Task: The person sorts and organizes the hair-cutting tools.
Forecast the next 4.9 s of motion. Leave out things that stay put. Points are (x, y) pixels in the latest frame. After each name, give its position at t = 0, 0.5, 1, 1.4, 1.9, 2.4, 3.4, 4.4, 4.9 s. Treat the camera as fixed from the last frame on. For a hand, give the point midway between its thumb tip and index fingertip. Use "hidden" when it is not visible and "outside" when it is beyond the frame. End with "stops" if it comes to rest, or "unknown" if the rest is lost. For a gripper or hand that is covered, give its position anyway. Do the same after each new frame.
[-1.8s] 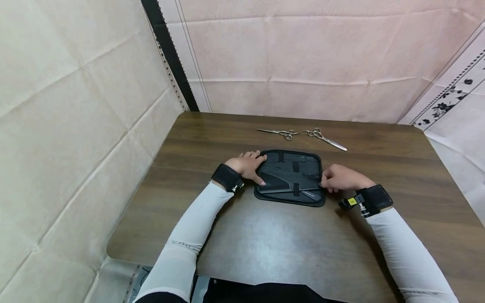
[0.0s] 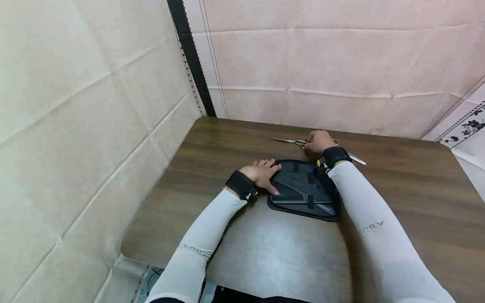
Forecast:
silver pointed hair scissors: (295, 141) (295, 143) (297, 144) (298, 144) (301, 144) (304, 146) (314, 159) (333, 174) (345, 175)
right hand: (306, 144) (305, 147) (307, 148) (308, 149) (309, 150) (315, 152) (329, 166) (351, 180) (363, 182)

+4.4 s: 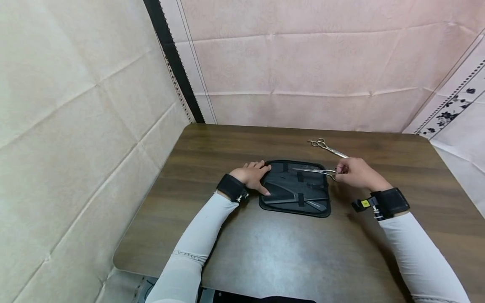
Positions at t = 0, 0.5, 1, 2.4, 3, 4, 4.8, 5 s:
silver pointed hair scissors: (317, 171) (328, 171) (333, 174) (332, 177) (329, 177) (322, 177) (316, 177) (315, 177)
right hand: (335, 176) (347, 177) (353, 177) (350, 179) (348, 180) (341, 181) (334, 181) (333, 181)

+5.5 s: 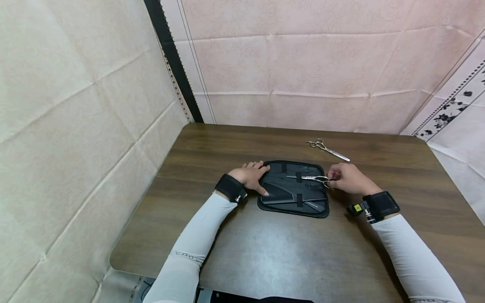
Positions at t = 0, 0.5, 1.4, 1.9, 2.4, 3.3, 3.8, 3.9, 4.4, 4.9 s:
silver pointed hair scissors: (311, 178) (308, 177) (306, 177) (305, 177) (304, 177) (302, 177) (299, 177) stops
right hand: (328, 182) (326, 181) (323, 181) (322, 180) (319, 180) (317, 180) (314, 180) (314, 180) (317, 179) (316, 184)

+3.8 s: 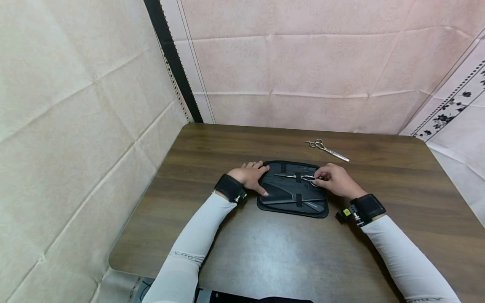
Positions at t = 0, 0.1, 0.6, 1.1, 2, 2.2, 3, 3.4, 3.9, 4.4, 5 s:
right hand: (314, 180) (313, 180) (316, 179) (316, 184) (309, 186) (308, 186) (307, 188) (306, 188) (306, 188) (314, 184) (318, 187)

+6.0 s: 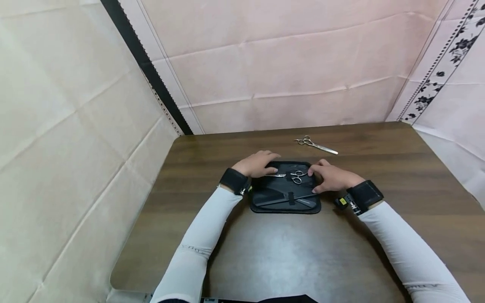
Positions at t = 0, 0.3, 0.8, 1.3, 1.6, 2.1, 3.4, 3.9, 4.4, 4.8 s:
silver thinning shears: (315, 146) (315, 146) (315, 146) (317, 147) (317, 147) (316, 147) (298, 148) (289, 148) (284, 155) (273, 166)
left hand: (277, 163) (291, 151) (296, 141) (303, 141) (303, 142) (299, 147) (283, 148) (272, 148) (265, 156) (256, 167)

